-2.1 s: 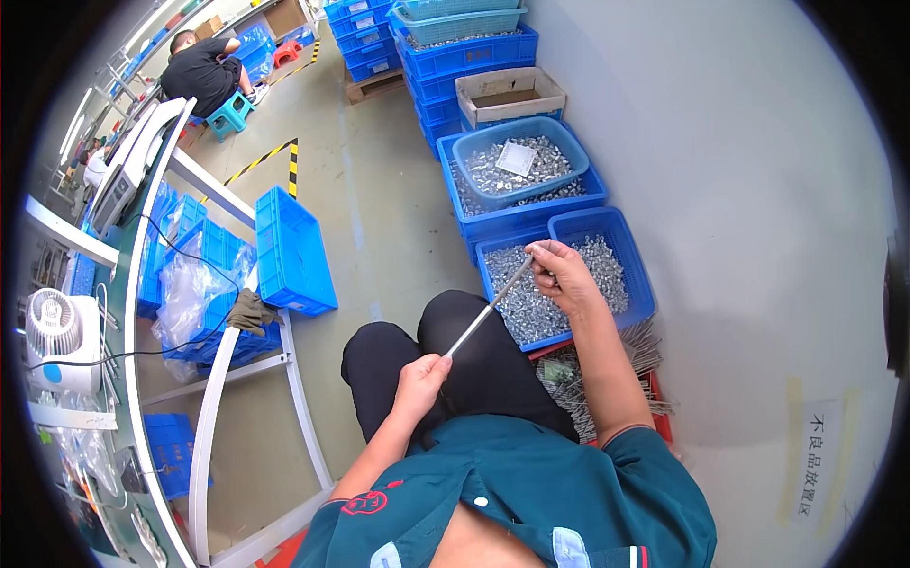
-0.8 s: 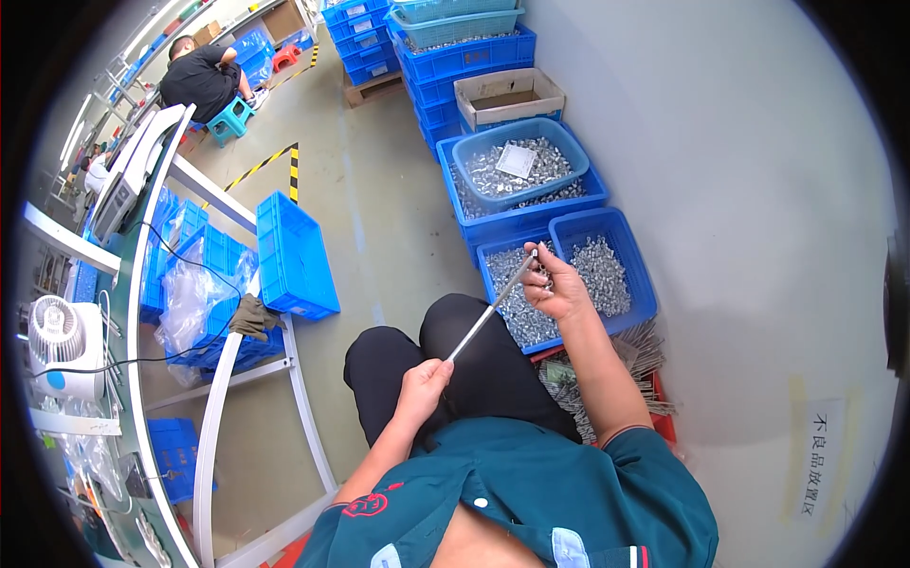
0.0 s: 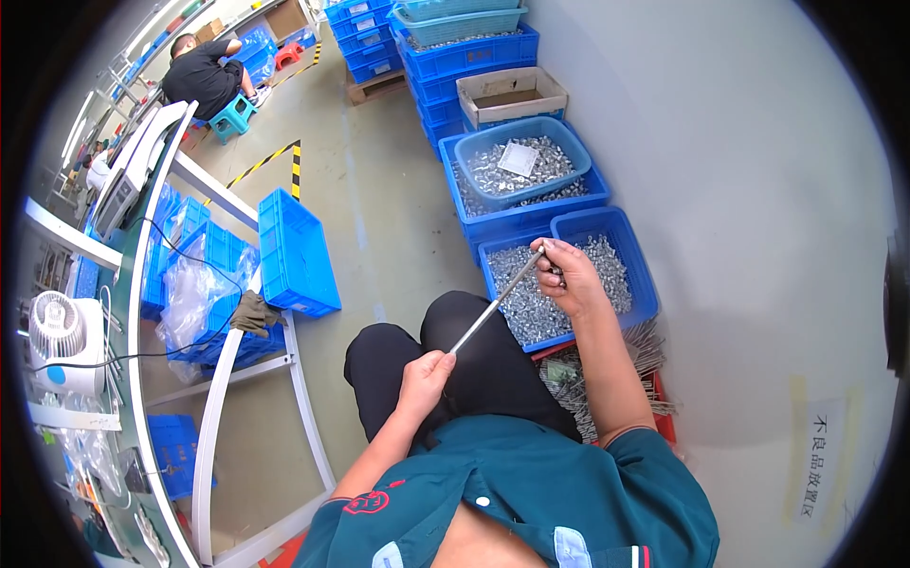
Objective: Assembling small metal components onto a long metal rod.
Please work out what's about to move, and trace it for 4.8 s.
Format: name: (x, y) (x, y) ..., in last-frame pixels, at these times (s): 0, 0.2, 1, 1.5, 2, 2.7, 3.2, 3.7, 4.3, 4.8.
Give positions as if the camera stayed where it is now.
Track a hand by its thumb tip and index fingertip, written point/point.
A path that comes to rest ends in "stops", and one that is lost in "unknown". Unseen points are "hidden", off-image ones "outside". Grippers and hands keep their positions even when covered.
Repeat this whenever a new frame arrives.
handful of small metal nuts: (556, 273) (558, 272) (547, 287) (551, 282) (549, 281) (536, 282) (535, 277) (517, 292) (537, 292) (550, 282)
right hand: (549, 243)/(539, 246) (552, 241)/(541, 244) (540, 264)/(530, 268) (548, 248)/(537, 257) (542, 254)/(530, 256) (526, 253)/(520, 261) (528, 247)/(520, 254) (505, 264)/(506, 270) (529, 278)/(524, 269) (543, 252)/(536, 251)

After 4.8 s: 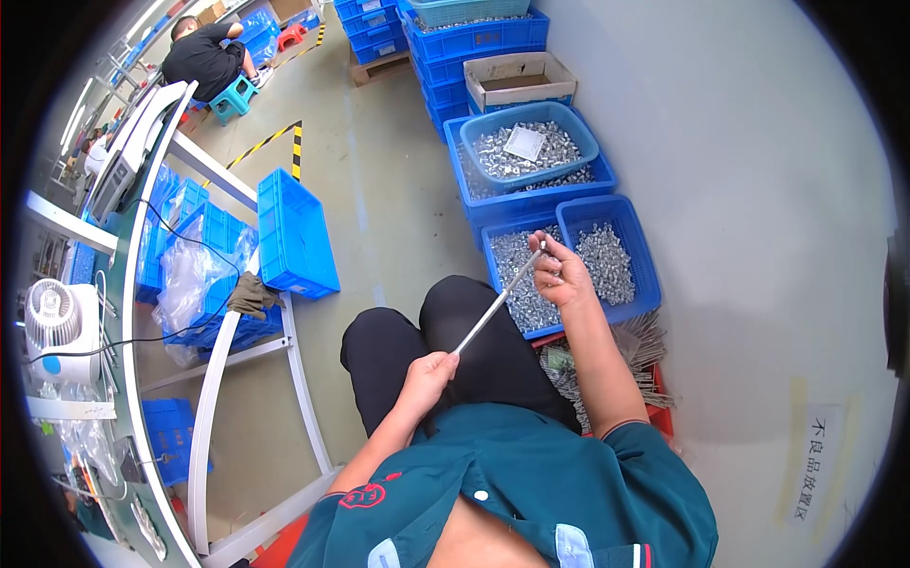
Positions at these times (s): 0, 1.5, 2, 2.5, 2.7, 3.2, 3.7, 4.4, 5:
long metal rod: (499, 301) (496, 275) (491, 297) (491, 303) (495, 297) (492, 278) (493, 294) (500, 303) (493, 301)
handful of small metal nuts: (556, 268) (530, 277) (550, 267) (545, 267) (544, 266) (538, 284) (551, 271) (554, 265) (543, 266)
left hand: (455, 354)/(451, 376) (462, 332)/(459, 357) (449, 352)/(446, 375) (451, 354)/(448, 375) (458, 350)/(455, 372) (457, 336)/(454, 360) (453, 346)/(449, 369) (454, 355)/(448, 376) (448, 351)/(442, 371)
right hand: (549, 237)/(542, 236) (523, 252)/(512, 260) (553, 235)/(541, 248) (532, 238)/(533, 246) (528, 237)/(530, 245) (537, 263)/(529, 268) (552, 244)/(538, 253) (552, 235)/(535, 250) (539, 240)/(523, 252)

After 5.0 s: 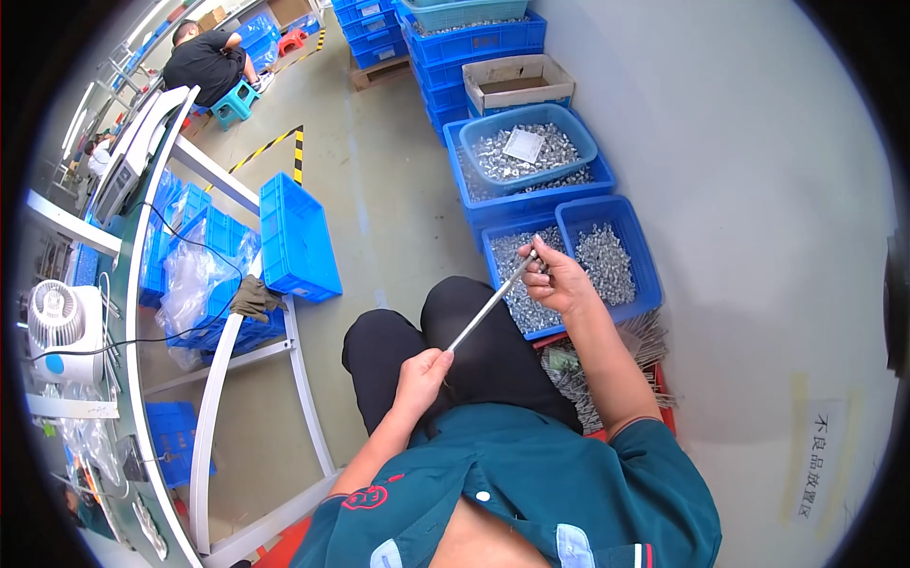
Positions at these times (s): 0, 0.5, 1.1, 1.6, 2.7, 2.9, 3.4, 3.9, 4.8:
handful of small metal nuts: (542, 267) (546, 270) (547, 270) (543, 275) (557, 270) stops
right hand: (537, 241)/(522, 254) (541, 250)/(531, 253) (538, 241)/(536, 249) (538, 256)/(525, 256) (542, 242)/(541, 255) (546, 240)/(543, 255) (546, 237)/(537, 250) (541, 237)/(530, 241) (554, 238)/(542, 248)

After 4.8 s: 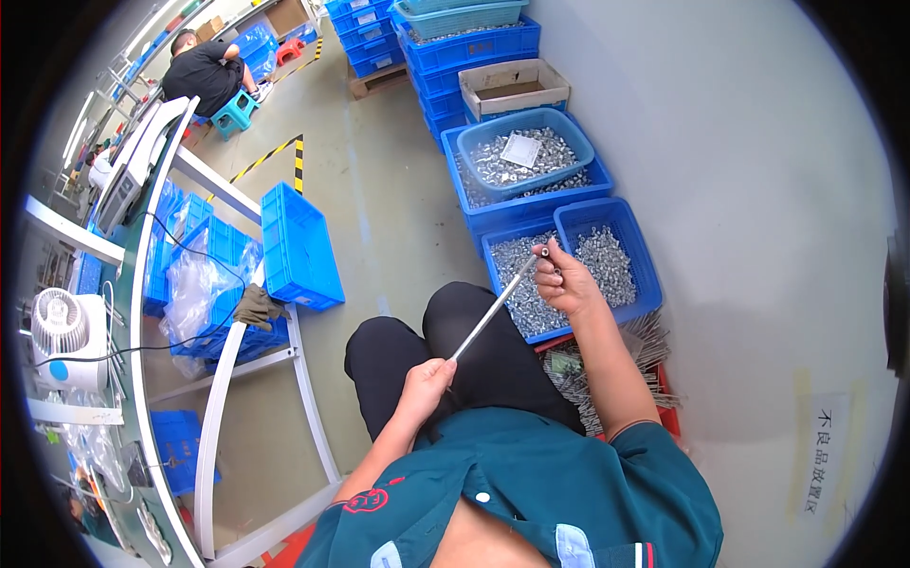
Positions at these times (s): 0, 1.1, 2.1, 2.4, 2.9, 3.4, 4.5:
handful of small metal nuts: (555, 271) (549, 291) (550, 281) (549, 279) (548, 276) (546, 272) (542, 284)
right hand: (553, 242)/(540, 252) (539, 270)/(533, 267) (544, 254)/(540, 260) (535, 259)/(537, 259) (534, 252)/(539, 255) (536, 247)/(525, 244) (537, 263)/(530, 268)

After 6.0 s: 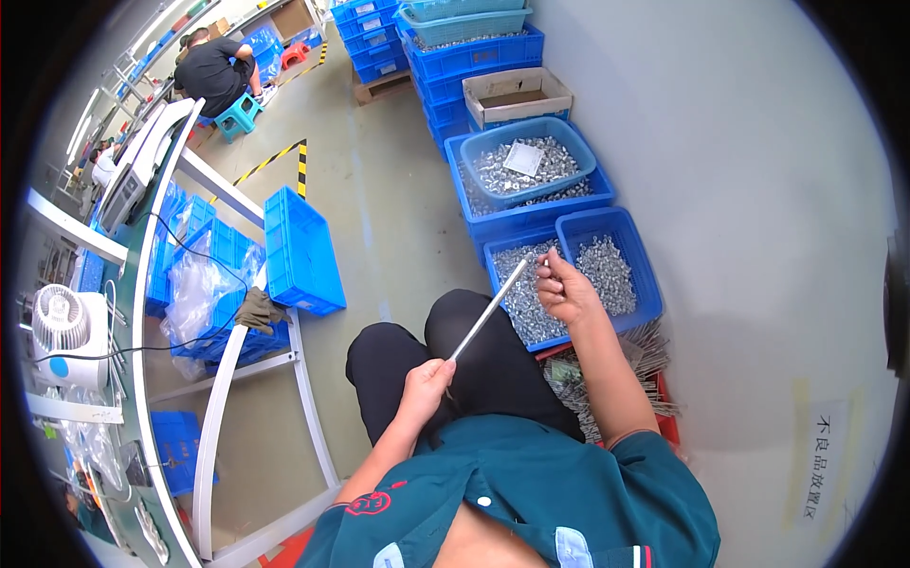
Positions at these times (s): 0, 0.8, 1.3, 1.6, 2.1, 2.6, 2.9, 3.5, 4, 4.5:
long metal rod: (489, 310) (499, 317) (498, 308) (526, 290) (571, 286) (570, 301) (579, 328) (505, 296) (493, 311) (495, 316)
handful of small metal nuts: (553, 275) (555, 283) hidden hidden hidden hidden hidden (569, 305) (554, 279) (554, 281)
left hand: (451, 362)/(449, 382) (453, 370)/(450, 387) (454, 360)/(448, 376) (487, 336)/(484, 360) (554, 304)/(554, 330) (560, 317)/(559, 333) (564, 351)/(561, 364) (474, 352)/(473, 371) (459, 369)/(455, 388) (457, 375)/(455, 395)
right hand: (553, 250)/(543, 260) (548, 254)/(540, 261) (549, 254)/(531, 259) (550, 283)/(535, 285) (556, 302)/(556, 320) (568, 296)/(564, 310) (595, 283)/(589, 296) (573, 287)/(565, 291) (561, 261)/(546, 272) (559, 259)/(545, 269)

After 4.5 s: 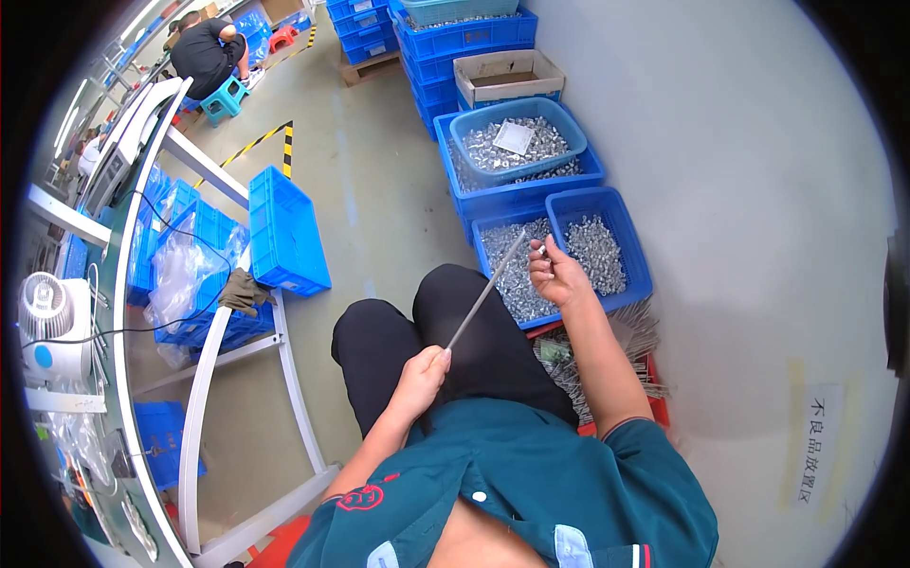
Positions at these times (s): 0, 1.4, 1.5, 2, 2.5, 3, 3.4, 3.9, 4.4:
long metal rod: (485, 291) (502, 289) (502, 293) (510, 317) (511, 317) (532, 309) (526, 258) (522, 274) (522, 295)
handful of small metal nuts: (545, 257) (561, 243) (561, 246) hidden hidden hidden hidden hidden (560, 262)
left hand: (446, 352)/(444, 373) (445, 345)/(441, 358) (446, 350)/(443, 363) (460, 369)/(458, 380) (469, 371)/(467, 389) (494, 356)/(490, 374) (497, 310)/(502, 324) (489, 331)/(493, 338) (483, 341)/(485, 348)
right hand: (550, 236)/(536, 245) (569, 218)/(555, 222) (566, 223)/(553, 227) (571, 238)/(566, 244) (569, 238)/(562, 245) (579, 248)/(572, 255) (521, 282)/(517, 285) (561, 256)/(558, 264) (563, 243)/(552, 246)

